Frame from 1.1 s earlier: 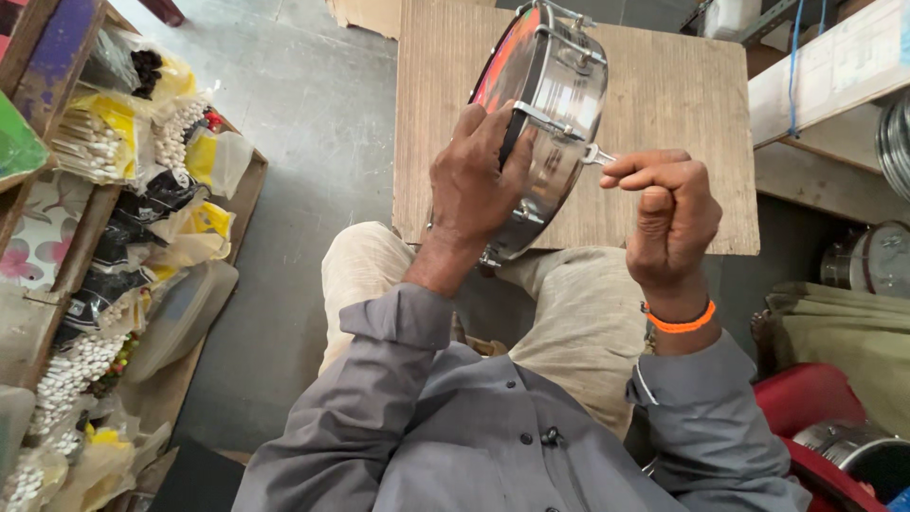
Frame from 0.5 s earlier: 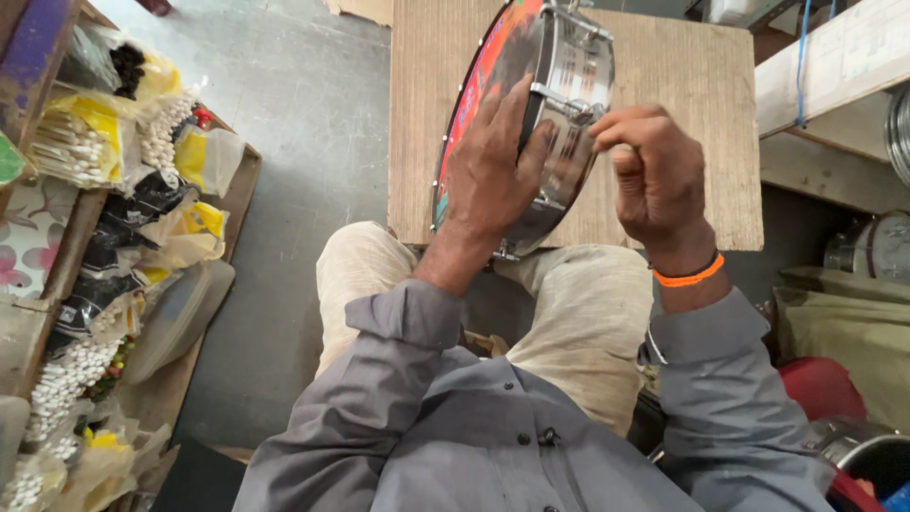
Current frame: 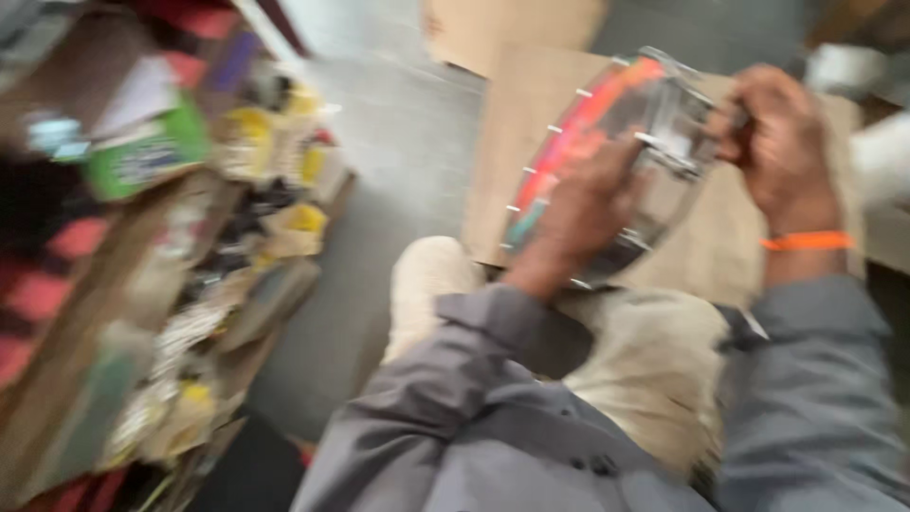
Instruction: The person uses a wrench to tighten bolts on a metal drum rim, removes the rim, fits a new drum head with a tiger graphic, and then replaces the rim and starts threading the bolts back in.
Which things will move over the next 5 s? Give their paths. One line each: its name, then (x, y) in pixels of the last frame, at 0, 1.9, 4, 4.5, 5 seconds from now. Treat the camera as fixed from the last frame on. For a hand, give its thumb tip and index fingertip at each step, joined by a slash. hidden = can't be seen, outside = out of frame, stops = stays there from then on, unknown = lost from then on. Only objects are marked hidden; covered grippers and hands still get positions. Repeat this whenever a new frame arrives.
steel drum with orange portrait head: (611, 164) (607, 156) hidden outside (183, 331)
left hand: (650, 175)/(640, 135) (535, 211)/(551, 215) outside outside (150, 447)/(100, 441)
right hand: (764, 85)/(746, 108) (647, 256)/(643, 238) unknown

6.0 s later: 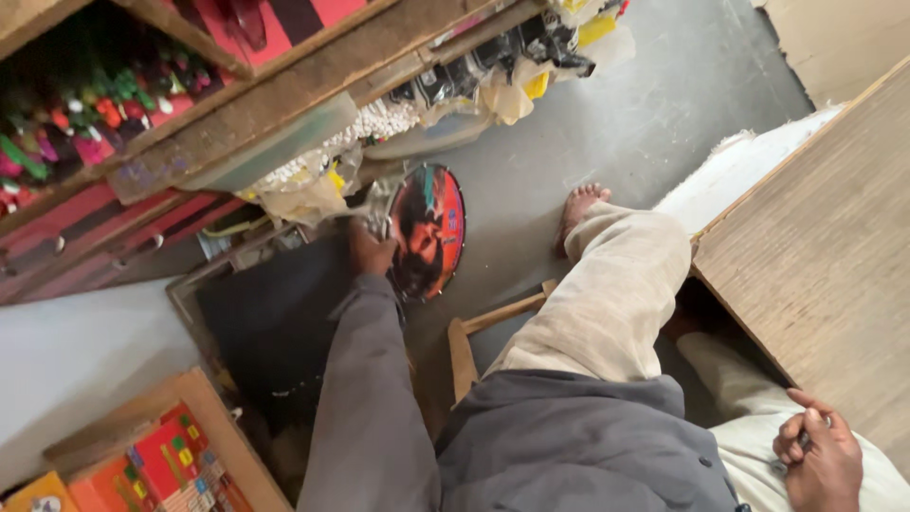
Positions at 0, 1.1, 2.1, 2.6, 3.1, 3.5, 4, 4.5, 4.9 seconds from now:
steel drum with orange portrait head: (422, 232) (626, 375) stops
small open-end wrench: (803, 435) (908, 487) (876, 481) (841, 450) (884, 441) outside hidden hidden hidden
tiger graphic drum head: hidden hidden hidden outside outside (793, 202) (784, 317) (866, 387) outside
left hand: (393, 235)/(362, 207) outside outside outside outside (779, 101)/(741, 122) outside/(872, 174) outside outside
right hand: (811, 400)/(794, 392) (874, 424)/(845, 394) (847, 428)/(818, 404) (821, 420)/(798, 403) (865, 419)/(835, 396) outside (889, 456)/(884, 414) outside outside

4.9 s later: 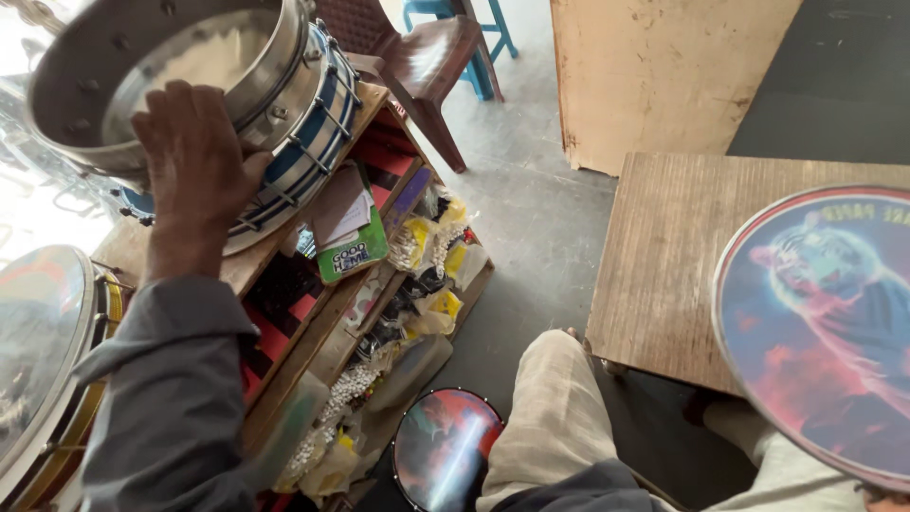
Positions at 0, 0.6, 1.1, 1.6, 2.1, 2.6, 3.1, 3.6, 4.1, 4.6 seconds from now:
small open-end wrench: hidden outside outside outside (668, 416) (576, 336) (581, 292) (609, 282) (671, 277) (810, 289)
tiger graphic drum head: (846, 334) outside outside outside outside stops
open steel drum shell: (171, 78) (598, 205) (670, 299) (673, 298) (673, 298) (673, 298) (681, 278) (683, 289) (707, 296) (749, 292)
thin metal drum rim: (164, 60) (606, 190) (674, 295) (673, 298) (673, 298) (673, 298) (683, 276) (687, 288) (716, 297) (774, 304)
bunch of metal hook bolts: hidden (579, 237) (648, 320) (664, 315) (664, 315) (664, 315) (643, 281) (635, 291) (665, 285) (772, 310)
left hand: (269, 163)/(218, 115) (556, 303)/(559, 257) (630, 373)/(648, 355) (603, 375)/(615, 369) (653, 428)/(661, 374) (580, 345)/(586, 347) (601, 293)/(574, 271) (615, 295)/(592, 265) (659, 287)/(652, 237) (785, 294)/(802, 220)
right hand: (893, 425)/(863, 392) outside outside outside (818, 416)/(808, 404) (664, 304)/(682, 277) (641, 311)/(648, 260) (637, 309)/(641, 278) (632, 292)/(656, 277) (686, 277)/(677, 263)

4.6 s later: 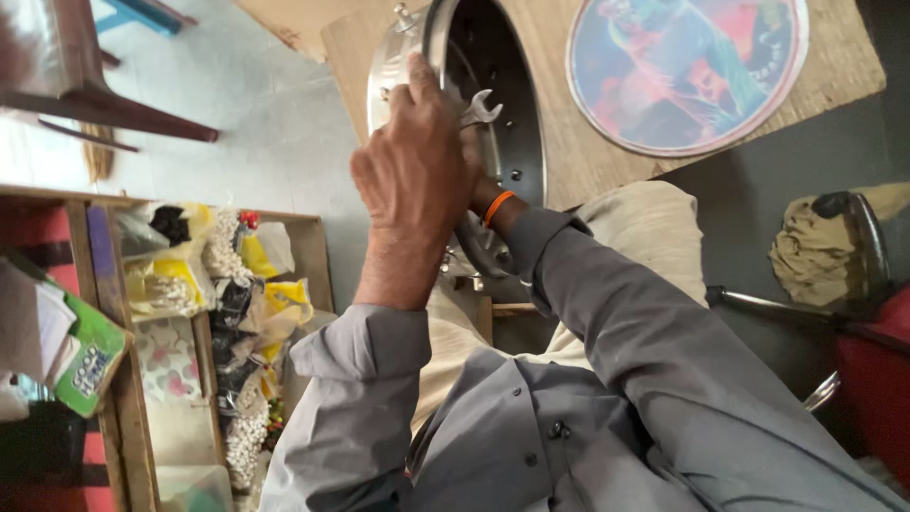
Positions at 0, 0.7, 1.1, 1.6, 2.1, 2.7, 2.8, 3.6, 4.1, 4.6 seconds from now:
small open-end wrench: (473, 114) (456, 121) (473, 119) (493, 111) (491, 119) (477, 161) (481, 161) (499, 160) stops
open steel drum shell: (462, 135) (465, 120) (464, 125) (465, 119) (466, 121) (472, 126) (473, 128) (478, 120) stops
thin metal drum rim: (486, 131) (485, 121) (485, 125) (496, 120) (494, 123) (496, 126) (497, 127) (504, 123) stops
bunch of metal hook bolts: (501, 125) (670, 37) (682, 68) stops
left hand: (462, 134)/(403, 51) (441, 129)/(406, 38) (457, 132)/(411, 39) (479, 125)/(432, 30) (480, 129)/(433, 41) (465, 146)/(429, 71) (468, 151)/(431, 71) (479, 148)/(450, 68) stops
right hand: (429, 145)/(415, 135) (650, 67)/(660, 47) unknown

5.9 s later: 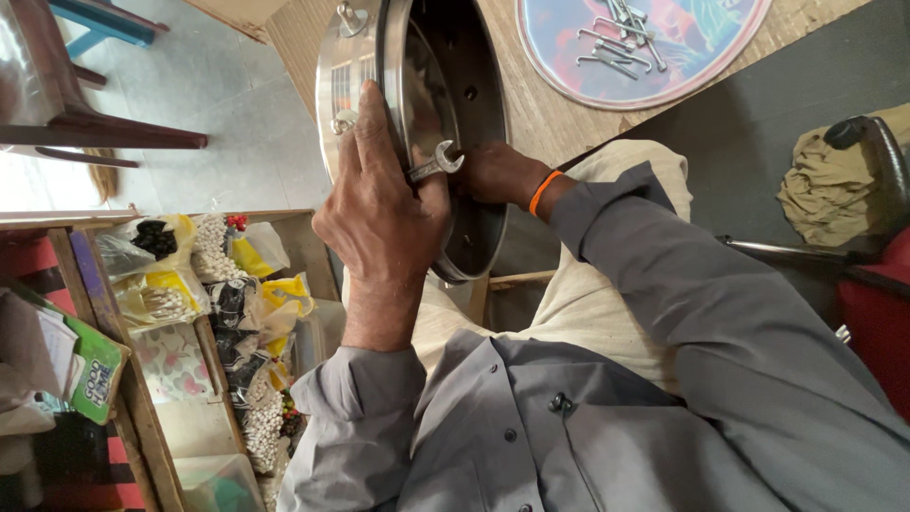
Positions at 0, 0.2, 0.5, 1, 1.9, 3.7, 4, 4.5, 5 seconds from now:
small open-end wrench: (434, 164) (444, 164) (435, 163) (433, 164) (426, 157) (421, 154) (418, 169) (326, 141) (274, 176)
tiger graphic drum head: (643, 14) (643, 14) (643, 14) (643, 14) (643, 14) outside outside (629, 4) (513, 77)
open steel drum shell: (414, 125) (417, 125) (415, 125) (412, 126) (402, 132) (378, 142) (379, 151) (354, 159) (365, 148)
thin metal drum rim: (442, 125) (447, 125) (443, 125) (440, 127) (434, 130) (419, 132) (422, 139) (381, 142) (381, 137)
left hand: (417, 156)/(360, 83) (423, 148)/(369, 80) (417, 161)/(362, 82) (415, 160)/(359, 83) (407, 163)/(347, 80) (404, 170)/(342, 82) (400, 158)/(350, 100) (325, 159)/(276, 134) (291, 185)/(278, 188)
right hand: (462, 188)/(453, 179) (454, 186)/(451, 172) (461, 177)/(454, 161) (470, 180)/(463, 178) (583, 83)/(583, 62) outside outside (741, 32)/(740, 10) (541, 93)/(548, 73)

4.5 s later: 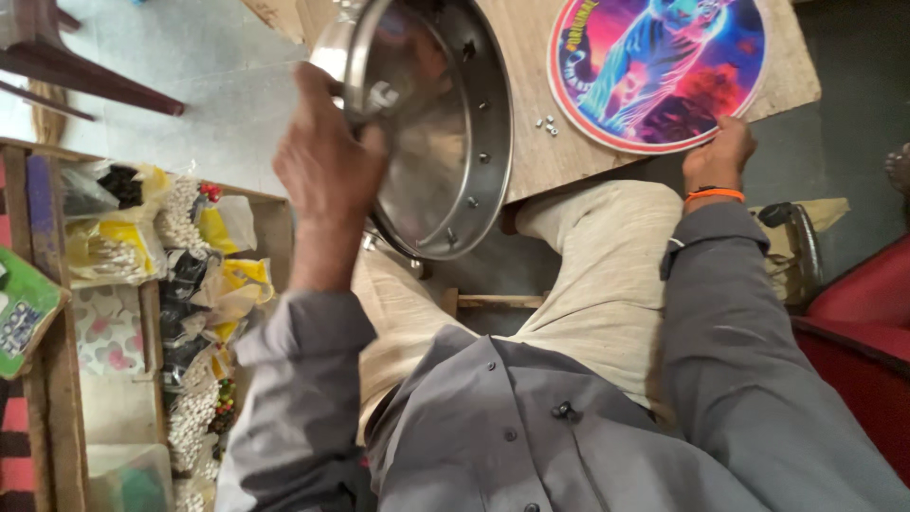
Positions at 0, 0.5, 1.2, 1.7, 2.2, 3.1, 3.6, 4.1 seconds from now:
small open-end wrench: (373, 102) (279, 134) (294, 149) (254, 178) (244, 209) (227, 260) (273, 216) (284, 217)
tiger graphic drum head: (657, 54) (588, 77) (588, 77) (588, 77) (588, 77) (588, 77) (625, 59) (381, 154)
open steel drum shell: (415, 121) (395, 124) (401, 140) stops
thin metal drum rim: (427, 117) (402, 121) (422, 124) (397, 105) (146, 333) (292, 278) (312, 262) (316, 268)
left hand: (364, 121)/(325, 81) (296, 148)/(280, 148) (316, 148)/(317, 169) (257, 170)/(287, 175) (9, 391)/(17, 374) (248, 245)/(259, 250) (297, 214)/(305, 224) (293, 218)/(315, 217)
right hand: (723, 106)/(724, 88) (562, 115)/(565, 101) (533, 119)/(548, 105) (529, 116)/(520, 89) (533, 125)/(555, 68) (749, 124)/(765, 131) (785, 86)/(782, 83) (644, 96)/(638, 92)

